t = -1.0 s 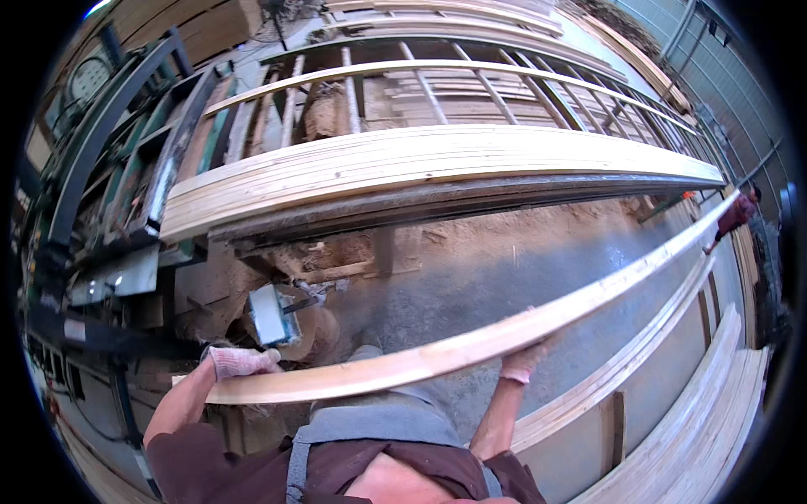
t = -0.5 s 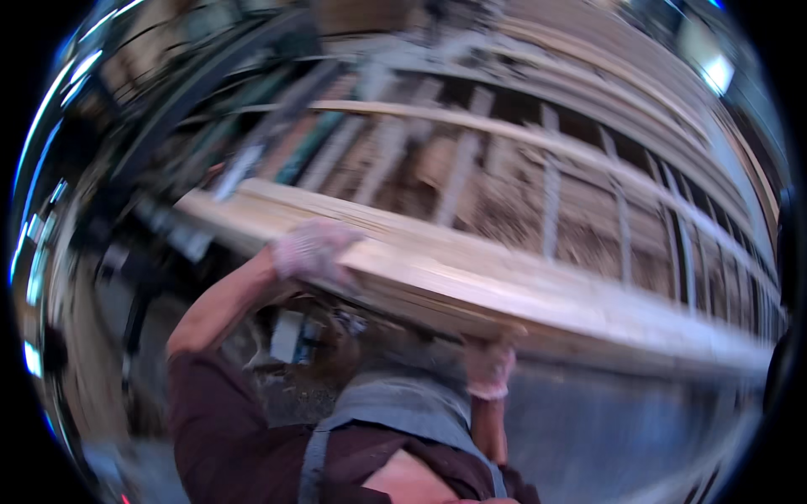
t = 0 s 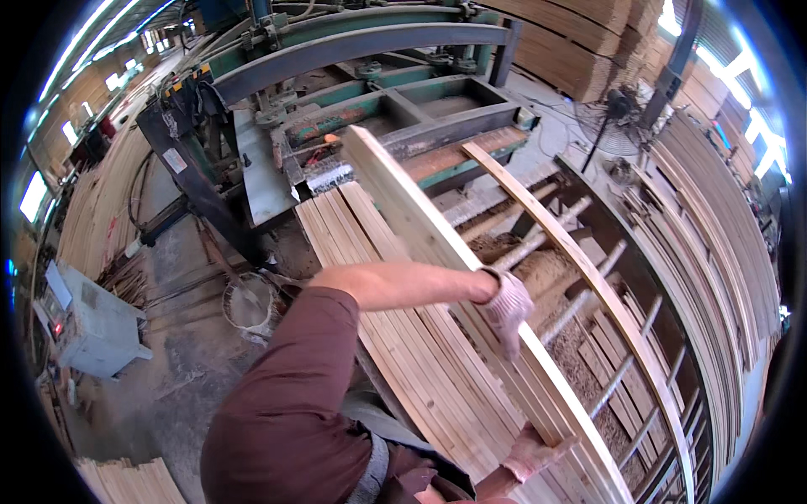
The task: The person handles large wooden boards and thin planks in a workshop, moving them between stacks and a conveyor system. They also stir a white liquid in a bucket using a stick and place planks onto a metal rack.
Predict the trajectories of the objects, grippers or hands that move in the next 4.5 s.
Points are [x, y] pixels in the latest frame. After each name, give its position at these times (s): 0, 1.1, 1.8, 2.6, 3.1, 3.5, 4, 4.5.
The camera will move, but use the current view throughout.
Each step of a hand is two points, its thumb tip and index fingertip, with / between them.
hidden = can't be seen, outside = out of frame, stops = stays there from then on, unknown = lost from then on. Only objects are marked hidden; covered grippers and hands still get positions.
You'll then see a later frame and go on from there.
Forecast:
bundle of long thin wooden planks: [511, 321] [500, 310] [493, 306] [526, 294] [531, 289] [531, 289] [612, 423] [579, 461]
pair of long thin wooden planks: [498, 340] [491, 325] [486, 318] [500, 306] [499, 325] [590, 441] [626, 462] [626, 462]
left hand: [505, 358]/[499, 322] [515, 334]/[502, 321] [525, 327]/[505, 312] [483, 331]/[487, 295] [478, 333]/[483, 297] [467, 328]/[484, 301] [489, 320]/[507, 294] [487, 343]/[496, 315]
right hand: [581, 440]/[573, 419] [556, 392]/[547, 390] [549, 379]/[544, 382] [568, 342]/[577, 339] [535, 383]/[537, 387] [507, 394]/[506, 406] [586, 354]/[588, 362] [544, 397]/[537, 415]

